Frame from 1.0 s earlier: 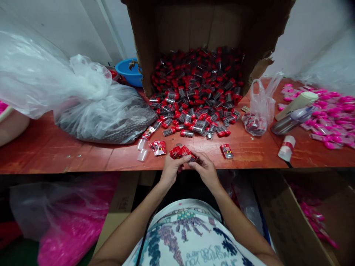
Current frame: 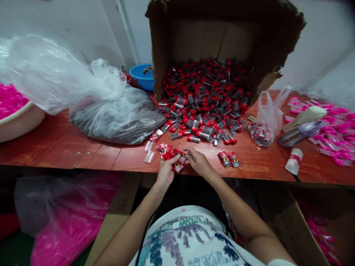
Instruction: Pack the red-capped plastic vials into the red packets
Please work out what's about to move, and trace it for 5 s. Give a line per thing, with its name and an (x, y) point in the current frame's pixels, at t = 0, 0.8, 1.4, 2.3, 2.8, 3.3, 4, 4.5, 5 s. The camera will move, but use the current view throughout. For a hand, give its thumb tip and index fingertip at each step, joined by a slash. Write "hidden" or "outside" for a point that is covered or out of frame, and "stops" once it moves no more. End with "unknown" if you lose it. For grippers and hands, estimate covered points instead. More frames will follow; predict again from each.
bunch of red packets: (176, 160) (174, 157) (175, 157) (173, 154) (176, 154) (181, 156) (186, 160) (185, 160) (176, 157)
red-capped vial: (194, 139) (186, 157) (189, 157) (188, 160) (190, 161) (193, 161) (198, 161) (219, 152) (219, 154)
left hand: (181, 154)/(177, 151) (175, 149)/(173, 148) (175, 149)/(173, 148) (181, 152)/(177, 150) (188, 159)/(184, 154) (193, 162)/(190, 157) (197, 165)/(196, 160) (192, 161)/(189, 154) (181, 155)/(177, 154)
right hand: (188, 155)/(183, 149) (191, 162)/(188, 156) (194, 162)/(193, 154) (193, 165)/(191, 156) (195, 164)/(194, 159) (196, 165)/(196, 158) (201, 163)/(199, 161) (209, 161)/(212, 153) (198, 143)/(194, 137)

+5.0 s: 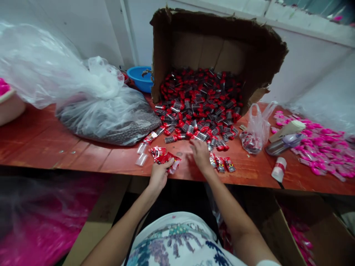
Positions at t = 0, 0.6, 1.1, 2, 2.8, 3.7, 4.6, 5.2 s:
bunch of red packets: (170, 161) (170, 161) (171, 162) (171, 159) (173, 158) (174, 161) (176, 159) (183, 166)
red-capped vial: (199, 137) (189, 161) (192, 162) (189, 167) (190, 165) (188, 168) (193, 166) (198, 164)
left hand: (176, 160)/(171, 159) (176, 159)/(173, 158) (176, 157)/(172, 157) (182, 162)/(178, 158) (182, 161)/(179, 156) (187, 167)/(182, 158) (188, 166)/(183, 161) (191, 168)/(189, 164)
right hand: (192, 148)/(189, 142) (188, 165)/(189, 160) (194, 163)/(192, 160) (185, 171)/(186, 164) (189, 171)/(188, 161) (188, 174)/(189, 167) (191, 172)/(192, 163) (200, 169)/(200, 163)

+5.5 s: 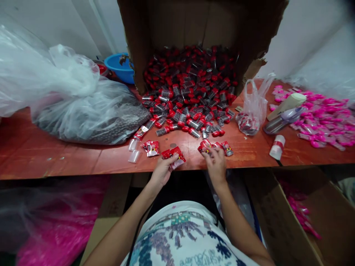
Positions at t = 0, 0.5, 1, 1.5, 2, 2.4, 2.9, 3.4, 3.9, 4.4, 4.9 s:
bunch of red packets: (174, 157) (165, 154) (159, 154) (161, 156) (155, 153) (159, 152) (163, 154) (161, 157) (162, 153) (157, 154) (161, 155)
red-capped vial: hidden hidden (179, 150) (174, 158) (173, 157) (174, 155) (176, 155) (187, 153) (190, 151) stops
red-capped vial: hidden hidden hidden hidden hidden hidden hidden hidden hidden (185, 130) (171, 155)
left hand: (179, 156)/(176, 153) (169, 152)/(165, 149) (159, 149)/(157, 147) (162, 151)/(159, 149) (170, 157)/(164, 149) (171, 156)/(165, 149) (174, 157)/(170, 151) (168, 153)/(167, 150) (170, 154)/(166, 150) (159, 149)/(157, 148) (159, 149)/(157, 148)
right hand: (203, 155)/(204, 149) (186, 141)/(184, 139) (179, 154)/(177, 147) (176, 162)/(173, 155) (177, 163)/(175, 153) (178, 162)/(177, 151) (180, 164)/(181, 157) (189, 159)/(190, 153) (172, 153)/(168, 146) (188, 132)/(186, 128) (173, 159)/(171, 152)

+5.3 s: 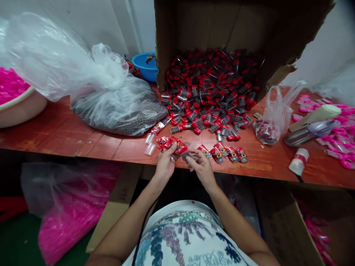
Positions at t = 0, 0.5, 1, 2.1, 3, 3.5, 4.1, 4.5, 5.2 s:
bunch of red packets: (175, 148) (174, 145) (176, 146) (181, 150) (193, 152) (220, 148) (267, 190) (254, 169) (186, 151)
vial in red packet: (242, 154) (242, 154) (242, 154) (242, 154) (242, 154) (230, 152) hidden hidden hidden
red-capped vial: (204, 151) (204, 151) (204, 151) (204, 151) (204, 151) (215, 151) hidden hidden hidden
red-capped vial: (187, 154) (188, 154) (189, 155) (190, 155) (198, 156) (215, 151) hidden hidden hidden
left hand: (178, 145)/(175, 144) (188, 153)/(181, 146) (188, 155)/(182, 143) (192, 158)/(186, 148) (197, 156)/(193, 147) (224, 160)/(221, 146) (269, 199)/(272, 193) (254, 170)/(256, 169) (187, 149)/(185, 147)
right hand: (188, 158)/(188, 152) (191, 159)/(190, 153) (194, 160)/(193, 155) (194, 160)/(194, 155) (212, 157)/(214, 151) (223, 158)/(226, 145) (269, 205)/(269, 202) (246, 177)/(248, 171) (220, 132)/(222, 127)

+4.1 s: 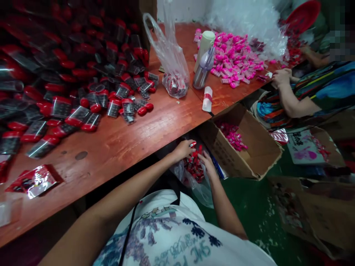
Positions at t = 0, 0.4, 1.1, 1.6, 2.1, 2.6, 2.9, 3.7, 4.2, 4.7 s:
bunch of red packets: (192, 146) (153, 148) (19, 204) (8, 208) outside outside outside (15, 205) (151, 132) (144, 135)
red-capped vial: hidden hidden (114, 116) (18, 217) (31, 213) (33, 210) (33, 210) (34, 201) (153, 133) (148, 135)
small stack of red packets: (36, 181) (36, 181) (36, 181) (36, 181) (36, 181) (36, 181) (36, 181) (36, 181) (42, 184) (49, 182)
left hand: (196, 151)/(198, 143) (159, 146)/(165, 141) (46, 187)/(45, 183) (31, 187)/(34, 187) (25, 196)/(22, 191) (43, 199)/(16, 180) (40, 202)/(18, 176) (63, 191)/(61, 182) (21, 195)/(6, 191) (30, 196)/(17, 192)
right hand: (201, 152)/(201, 149) (160, 155)/(160, 147) (117, 118)/(117, 108) (72, 197)/(54, 178) (67, 200)/(58, 184) (71, 198)/(64, 186) (70, 199)/(66, 184) (76, 193)/(78, 176) (158, 134)/(164, 128) (66, 175)/(53, 171)

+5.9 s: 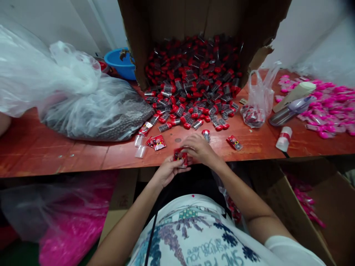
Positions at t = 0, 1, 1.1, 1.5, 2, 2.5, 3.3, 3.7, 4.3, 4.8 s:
red-capped vial: (206, 135) (206, 135) (206, 135) (205, 136) (188, 153) (187, 153) (188, 153) (187, 153) (185, 145) (183, 151)
small stack of red packets: (181, 157) (176, 152) (177, 152) (173, 150) (171, 147) (171, 147) (172, 144) (169, 146) (162, 146) (166, 146)
left hand: (185, 161)/(187, 155) (183, 154)/(181, 151) (184, 154)/(182, 151) (178, 146)/(176, 146) (175, 143)/(174, 143) (174, 143)/(173, 143) (184, 148)/(180, 143) (184, 149)/(178, 145) (175, 146)/(173, 143) (180, 149)/(177, 144)
right hand: (183, 150)/(182, 150) (188, 152)/(187, 155) (188, 152)/(188, 155) (204, 138)/(206, 132) (187, 157)/(187, 145) (187, 157)/(188, 144) (185, 158)/(188, 147) (187, 157)/(186, 147) (188, 153)/(190, 144) (184, 156)/(185, 148)

